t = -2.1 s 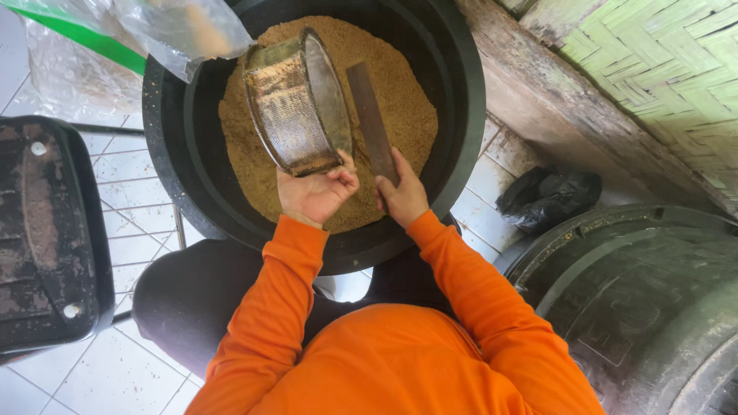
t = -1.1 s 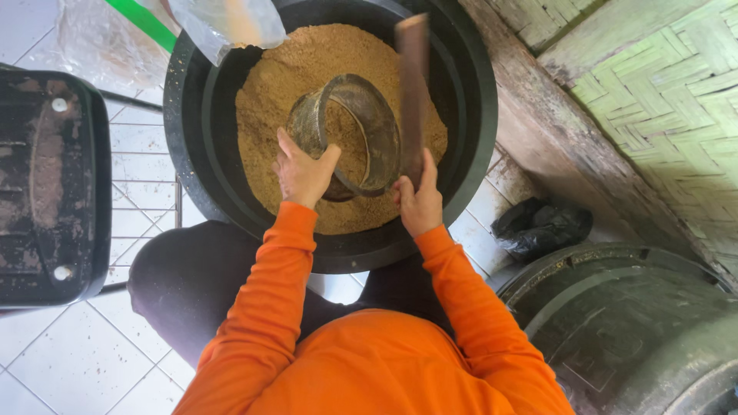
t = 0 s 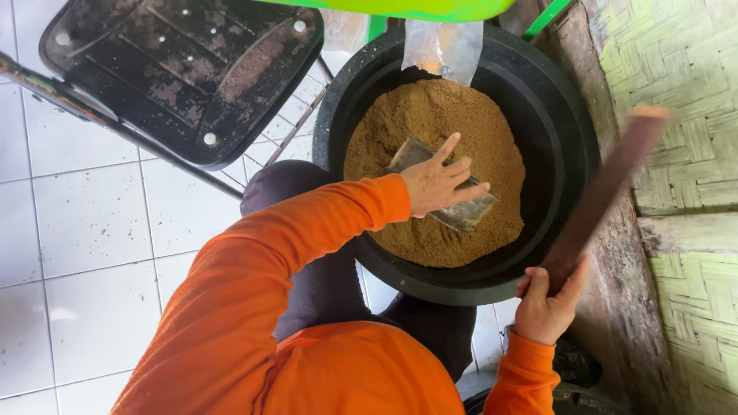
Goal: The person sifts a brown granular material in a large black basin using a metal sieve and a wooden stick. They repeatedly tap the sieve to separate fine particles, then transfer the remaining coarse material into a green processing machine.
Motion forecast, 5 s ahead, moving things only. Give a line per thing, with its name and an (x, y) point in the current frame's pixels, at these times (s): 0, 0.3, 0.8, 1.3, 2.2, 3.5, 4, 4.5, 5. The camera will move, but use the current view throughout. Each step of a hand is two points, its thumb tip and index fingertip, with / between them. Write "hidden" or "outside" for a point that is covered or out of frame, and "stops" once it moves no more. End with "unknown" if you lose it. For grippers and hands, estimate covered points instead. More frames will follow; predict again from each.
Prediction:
round metal mesh sieve: (444, 184) (458, 183) (452, 166) (458, 169) (473, 159) (468, 142) (464, 136) (468, 121) (486, 128)
flat brown wooden stick: (600, 202) (570, 207) (527, 238) (521, 243) (561, 205) (536, 210) (539, 247) (484, 261) (485, 248)
left hand: (424, 216)/(489, 186) (452, 192)/(492, 201) (461, 182)/(497, 179) (458, 176)/(497, 173) (451, 147)/(431, 121) (452, 140)/(412, 134) (445, 128)/(414, 124) (436, 112)/(434, 124) (446, 114)/(444, 129)
right hand: (540, 271)/(584, 252) (536, 267)/(574, 241) (504, 301)/(538, 272) (499, 305)/(534, 278) (500, 264)/(544, 248) (483, 279)/(524, 257) (488, 309)/(532, 289) (458, 340)/(489, 306) (464, 328)/(491, 293)

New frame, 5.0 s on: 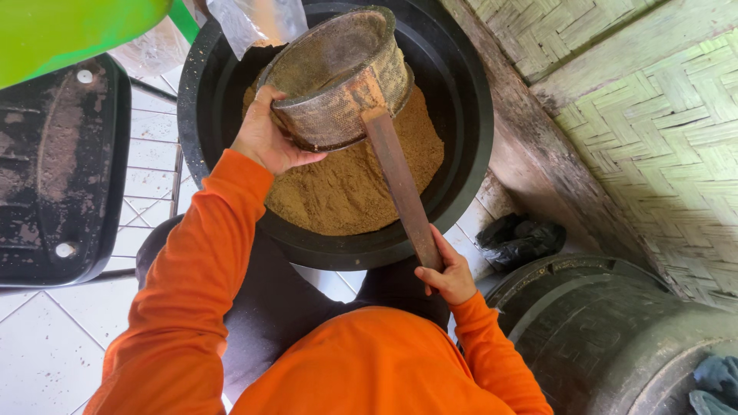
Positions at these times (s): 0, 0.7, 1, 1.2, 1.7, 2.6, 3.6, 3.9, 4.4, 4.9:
round metal mesh sieve: (334, 81) (302, 85) (295, 81) (307, 88) (319, 110) (318, 136) (312, 153) (318, 160) (319, 161) (318, 148)
flat brown wooden stick: (402, 190) (407, 182) (424, 188) (428, 155) (440, 107) (437, 148) (449, 156) (446, 153) (416, 145) (467, 137)
left hand: (284, 88)/(300, 100) (273, 89)/(262, 99) (274, 91)/(230, 99) (298, 104)/(232, 79) (322, 156)/(305, 76) (294, 164)/(289, 77) (301, 176)/(305, 82) (307, 181)/(312, 86) (315, 181)/(317, 78) (320, 177)/(309, 72)
right hand: (419, 271)/(428, 226) (422, 261)/(429, 221) (424, 248)/(446, 215) (426, 222)/(445, 189) (422, 190)/(454, 154) (468, 216)/(479, 187) (503, 194)/(505, 168) (501, 192)/(503, 164) (496, 190)/(495, 161) (514, 186)/(521, 156)

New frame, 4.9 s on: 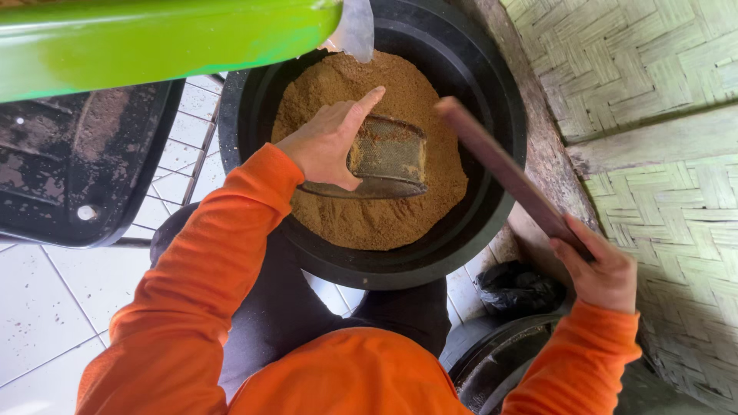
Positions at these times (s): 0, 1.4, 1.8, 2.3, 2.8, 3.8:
round metal mesh sieve: (369, 158) (367, 125) (367, 113) (382, 120) (362, 129) (394, 134)
flat brown wooden stick: (513, 179) (499, 204) (493, 196) (505, 195) (553, 221) hidden
left hand: (363, 185)/(380, 82) (360, 168)/(377, 81) (368, 160)/(363, 65) (383, 164)/(378, 70) (338, 101)/(293, 68) (336, 88)/(342, 107)
right hand: (550, 237)/(564, 210) (518, 256)/(514, 224) (452, 268)/(460, 239) (461, 263)/(465, 233) (458, 251)/(468, 237) (394, 185)/(429, 130)

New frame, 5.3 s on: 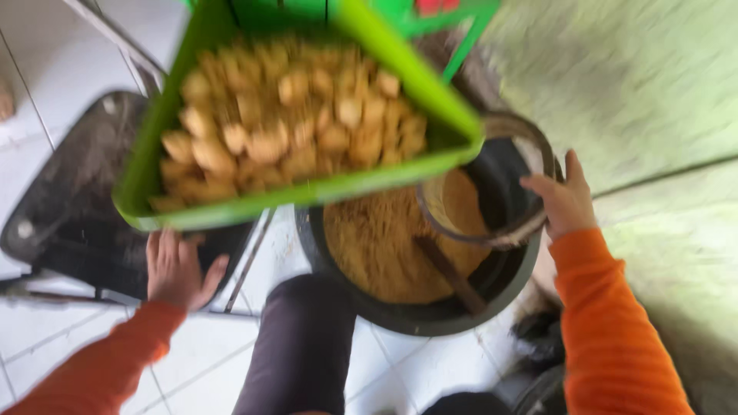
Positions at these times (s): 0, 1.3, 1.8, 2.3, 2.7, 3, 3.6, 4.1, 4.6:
round metal mesh sieve: (487, 180) outside (682, 284) (733, 316) hidden hidden hidden outside outside
black folding chair: (98, 213) (101, 52) outside outside outside (349, 209) stops
green mill door with feed tray: (294, 115) (294, 115) (294, 115) (294, 115) (294, 115) (294, 115) (294, 115) (484, 236) (611, 98)
left hand: (228, 258)/(200, 233) outside outside outside outside unknown
right hand: (531, 178)/(567, 149) outside outside unknown

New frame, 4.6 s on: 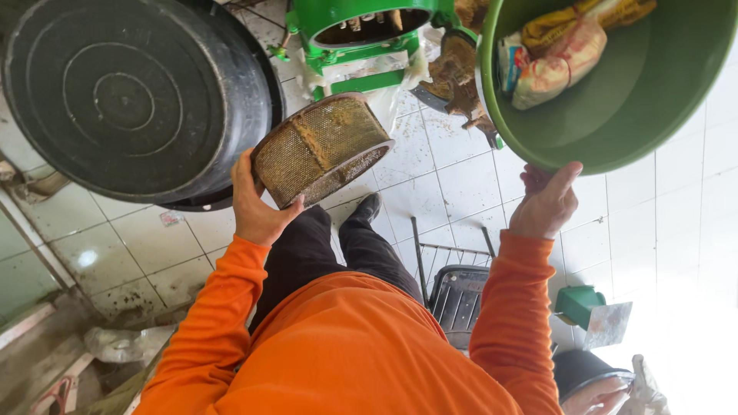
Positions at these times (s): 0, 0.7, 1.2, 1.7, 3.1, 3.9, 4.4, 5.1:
round metal mesh sieve: (321, 151) (462, 187) (530, 113) (514, 69) (508, 47) (511, 50) (515, 40) (526, 37)
green mill door with feed tray: (461, 81) (528, 173) stops
round green hopper bowl: (605, 69) (422, 217) stops
left hand: (303, 197)/(254, 146) (416, 184)/(409, 138) (436, 184)/(408, 163) (408, 199)/(393, 175) (399, 188)/(392, 182) (401, 172)/(388, 174) (403, 152)/(382, 159) (414, 163)/(379, 161)
right hand: (579, 167)/(543, 159) (477, 199)/(480, 195) (490, 174)/(491, 170) (481, 173)/(483, 171) (472, 167)/(476, 166) (474, 155)/(481, 156) (476, 146)/(478, 151) (480, 143)/(491, 147)

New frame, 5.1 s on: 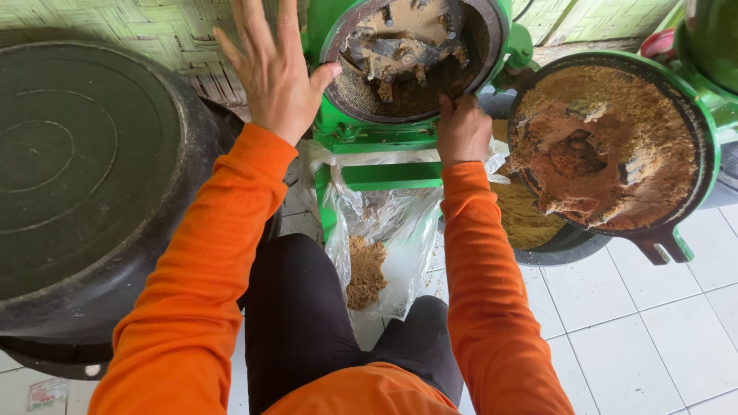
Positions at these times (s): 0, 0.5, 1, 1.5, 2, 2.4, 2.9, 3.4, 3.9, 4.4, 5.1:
round metal mesh sieve: (409, 55) (412, 56) (417, 60) (428, 64) (427, 121) (417, 60) stops
green mill door with feed tray: (609, 145) (609, 145) (609, 145) (609, 145) (609, 145) (609, 145) (619, 143) (461, 66) (282, 3) (368, 21) (387, 54)
round green hopper bowl: (713, 48) (713, 48) (713, 48) (713, 48) (713, 48) (713, 48) outside outside outside outside outside
left hand: (336, 67)/outside (333, 66)/(284, 6) (329, 58)/(304, 15) (335, 63)/(309, 26) (380, 105)/(354, 66) (382, 71)/(359, 32) (371, 51)/outside (302, 75)/(254, 38) (289, 140)/(246, 112) (341, 109)/(273, 85) (313, 111)/(312, 94)
right hand: (446, 98)/(456, 111) (446, 93)/(464, 98) (451, 93)/(471, 92) (462, 100)/(480, 98) (470, 158)/(483, 165) (660, 296)/(689, 312) (642, 267)/(648, 259) (456, 229)/(487, 192) (536, 240)/(612, 192) (693, 296)/outside outside

